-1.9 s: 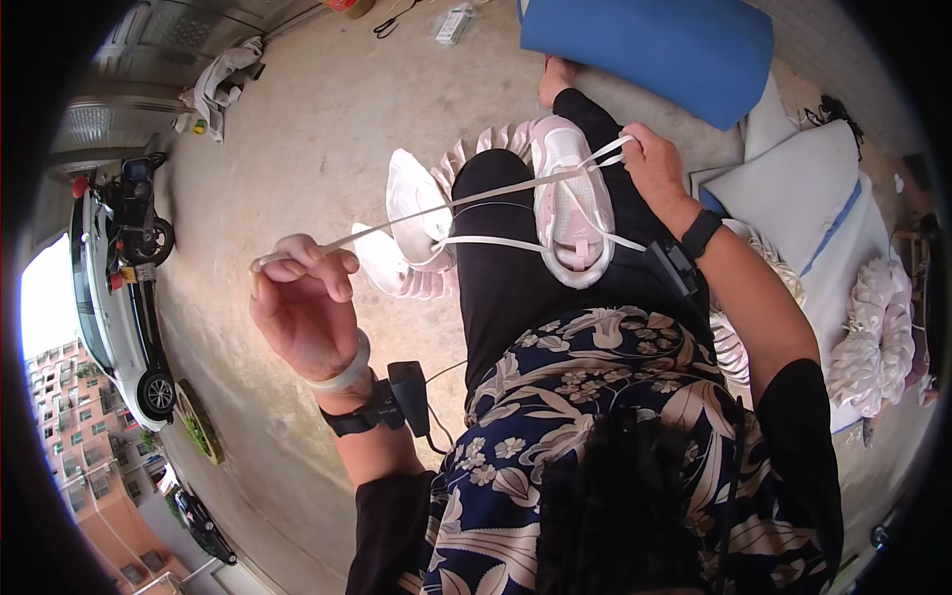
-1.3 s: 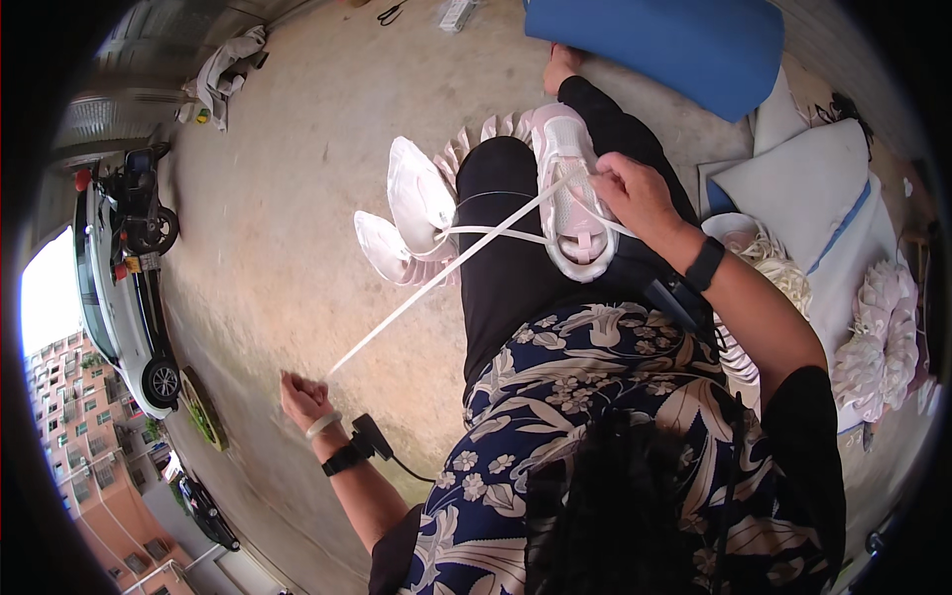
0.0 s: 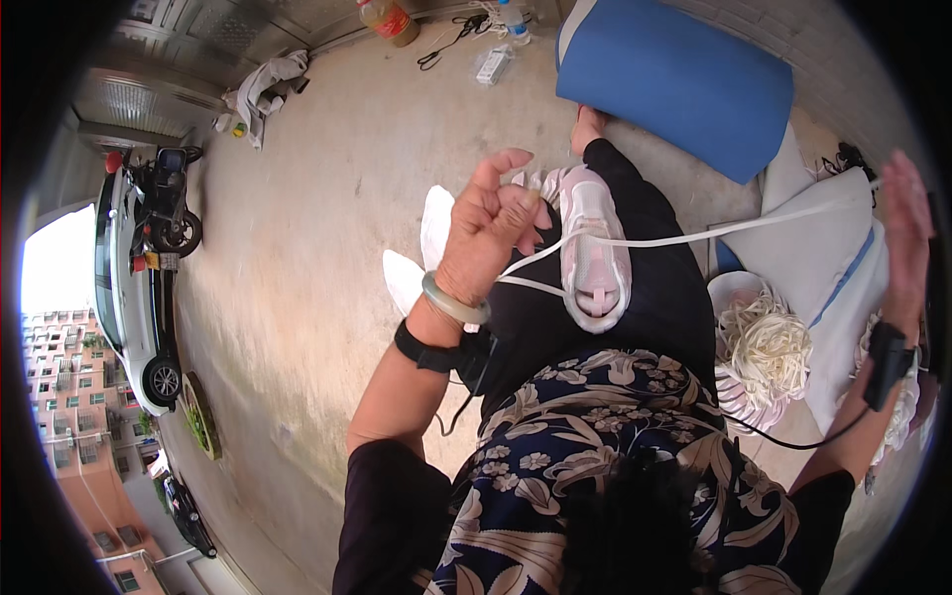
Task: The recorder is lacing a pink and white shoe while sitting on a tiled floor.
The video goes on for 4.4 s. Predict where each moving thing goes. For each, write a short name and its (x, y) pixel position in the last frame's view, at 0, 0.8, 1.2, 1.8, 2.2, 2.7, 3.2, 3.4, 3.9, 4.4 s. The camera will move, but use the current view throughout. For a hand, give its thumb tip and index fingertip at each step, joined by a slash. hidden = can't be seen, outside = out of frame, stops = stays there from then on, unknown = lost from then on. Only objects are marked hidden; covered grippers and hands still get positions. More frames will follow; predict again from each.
pink and white shoe: (593, 248) (594, 252) (590, 253) (587, 239) (587, 239) (582, 240) (580, 232) (582, 234) (584, 230) (585, 225)
white shoelace: (625, 242) (602, 214) (594, 232) (654, 287) (608, 286) (601, 265) (595, 241) (597, 244) (598, 239) (597, 232)
left hand: (528, 198)/(525, 167) (595, 228)/(593, 188) (587, 239)/(584, 179) (623, 313)/(631, 312) (642, 359)/(641, 357) (626, 338)/(625, 338) (640, 307)/(632, 312) (640, 309)/(635, 315) (643, 298)/(631, 310) (645, 288)/(637, 295)
right hand: (878, 172)/(864, 145) (604, 227)/(584, 231) (606, 222)/(597, 222) (812, 185)/(803, 184) (657, 234)/(666, 237) (603, 226)/(607, 226) (606, 219)/(604, 218) (604, 232)/(603, 228) (606, 225)/(599, 217) (605, 207)/(605, 204)

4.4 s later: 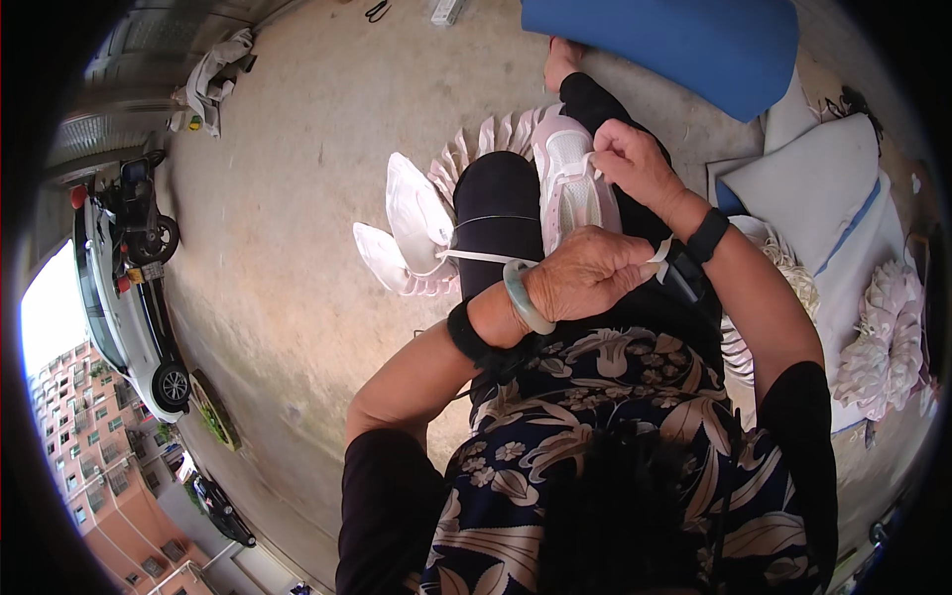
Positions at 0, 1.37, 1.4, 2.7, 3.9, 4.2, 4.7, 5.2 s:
pink and white shoe: (574, 186) (574, 208) (573, 210) (572, 210) (578, 207) stops
white shoelace: (589, 193) (578, 260) (577, 261) (588, 257) (582, 241) (586, 239) (595, 229) (588, 226)
left hand: (651, 270)/(641, 275) (585, 322)/(584, 345) (583, 327)/(582, 350) (627, 358)/(619, 357) (643, 370)/(629, 361) (642, 371)/(631, 364) (634, 368)/(629, 360) (639, 360)/(639, 353)
right hand: (597, 158)/(596, 154) (602, 193)/(605, 182) (601, 198)/(605, 185) (585, 176)/(585, 169) (577, 135)/(576, 129) (600, 169)/(602, 159) (619, 165)/(620, 162) (618, 166)/(613, 167)

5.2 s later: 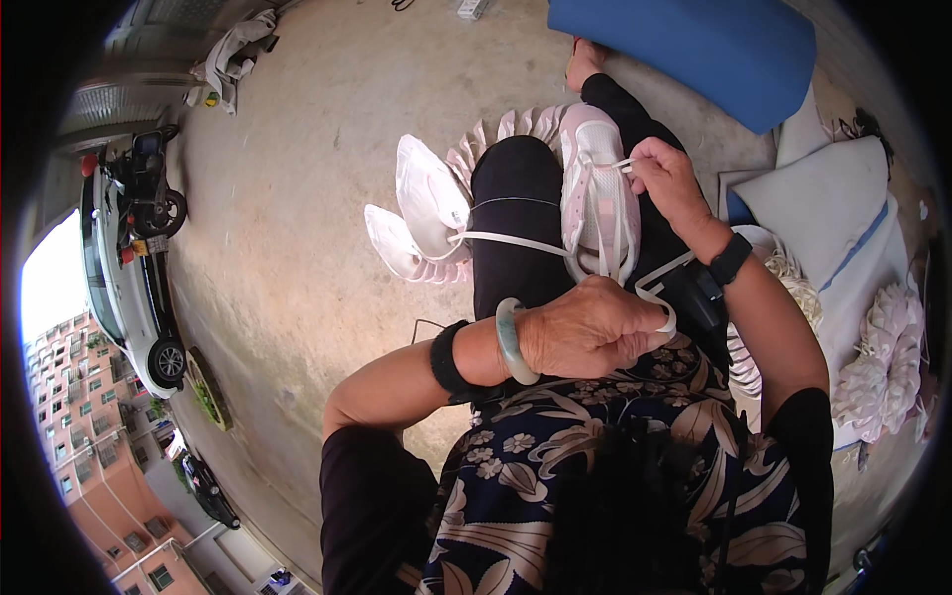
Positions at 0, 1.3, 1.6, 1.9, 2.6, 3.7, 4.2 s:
white shoelace: (607, 216) (636, 245) (638, 248) (638, 249) (601, 187) (605, 184) (553, 196)
left hand: (653, 345)/(652, 338) (683, 427)/(680, 411) (687, 426)/(683, 406) (687, 431)/(681, 411) (440, 224)/(430, 229) (519, 216)/(523, 199) (345, 323)/(344, 322)
right hand: (637, 163)/(632, 164) (633, 224)/(620, 208) (625, 220)/(613, 183) (620, 236)/(604, 208) (724, 217)/(730, 210) (709, 225)/(705, 213) (898, 257)/(896, 248)

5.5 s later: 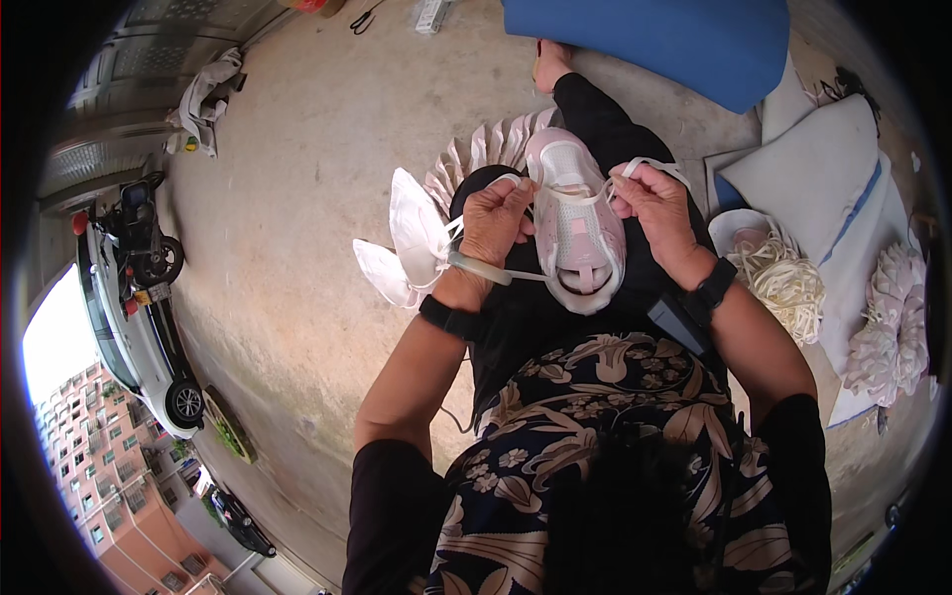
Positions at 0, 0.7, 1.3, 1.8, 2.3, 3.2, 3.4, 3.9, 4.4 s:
left hand: (528, 184)/(538, 190) (528, 209)/(530, 212) (527, 196)/(530, 194) (543, 196)/(532, 188) (562, 235)/(537, 195) (542, 227)/(544, 201) (546, 224)/(548, 198) (520, 187)/(510, 182) (534, 198)/(542, 199)
right hand: (616, 178)/(611, 177) (606, 189)/(609, 186) (597, 197)/(608, 182) (606, 192)/(623, 184) (574, 215)/(573, 210) (713, 254)/(718, 258) (792, 309)/(795, 312) (677, 243)/(671, 220) (645, 252)/(645, 251)

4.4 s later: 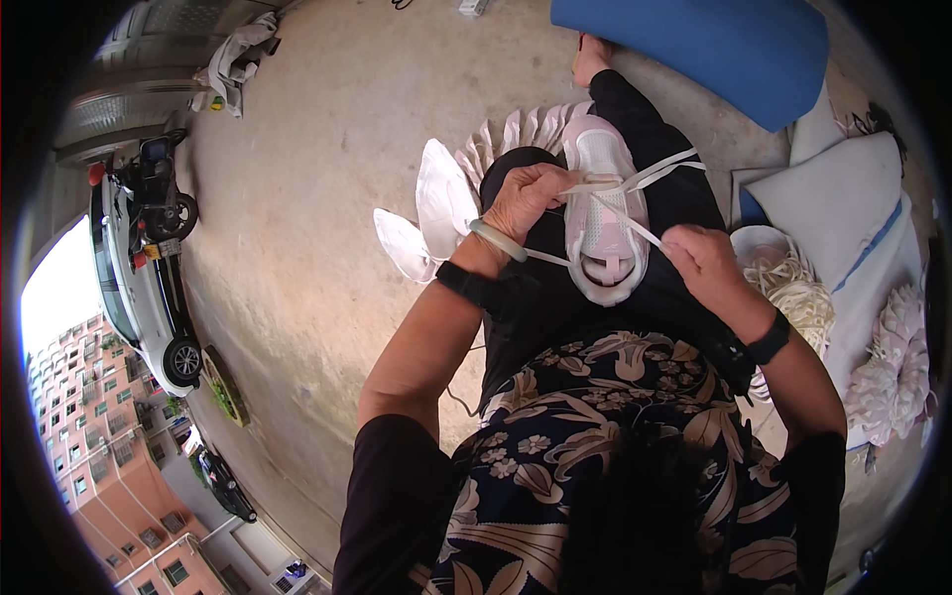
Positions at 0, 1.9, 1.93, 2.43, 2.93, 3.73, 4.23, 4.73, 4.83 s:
left hand: (569, 182)/(576, 185) (393, 289)/(393, 282) (374, 302)/(376, 293) (535, 213)/(538, 198) (585, 210)/(570, 213) (500, 263)/(489, 270) (478, 255)/(471, 242) (352, 310)/(349, 307) (321, 301)/(320, 302)
right hand: (671, 249)/(672, 248) (634, 227)/(642, 180) (633, 227)/(642, 179) (641, 181)/(640, 158) (631, 198)/(639, 208) (656, 231)/(661, 230) (720, 236)/(717, 230) (873, 279)/(874, 269) (884, 282)/(886, 274)

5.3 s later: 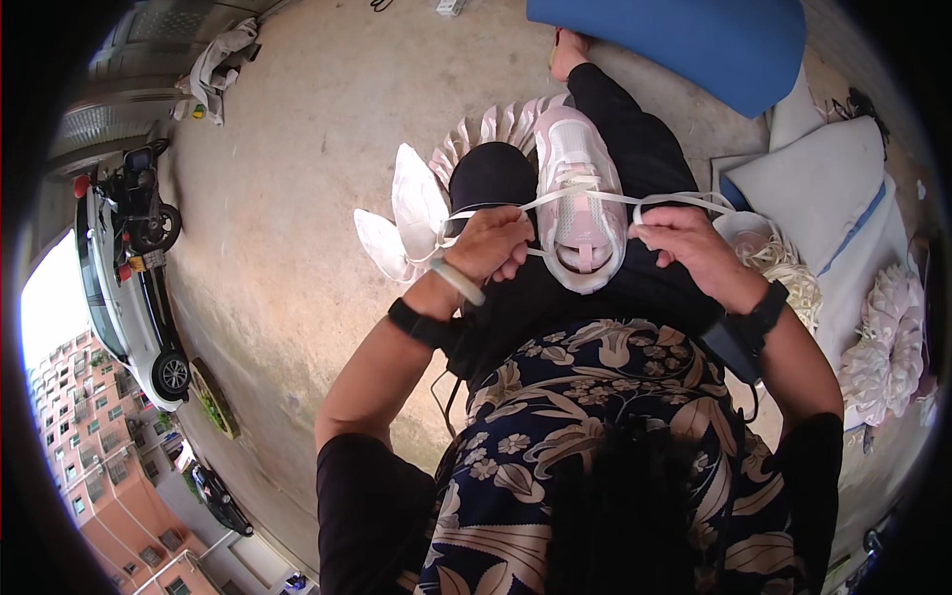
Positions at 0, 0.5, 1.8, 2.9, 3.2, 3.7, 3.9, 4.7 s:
white shoelace: (579, 189) (581, 182) (566, 182) (573, 180) (564, 182) (532, 175) (535, 175) (600, 190)
left hand: (530, 223)/(531, 240) (540, 161)/(545, 176) (534, 178)/(531, 182) (550, 181)/(536, 178) (563, 208)/(535, 180) (556, 222)/(553, 201) (556, 219)/(559, 192) (534, 184)/(525, 170)
right hand: (644, 228)/(636, 233) (622, 181)/(618, 180) (611, 197)/(607, 189) (612, 197)/(623, 193) (593, 206)/(593, 201) (566, 201)/(571, 195) (575, 198)/(578, 196) (734, 254)/(729, 242)

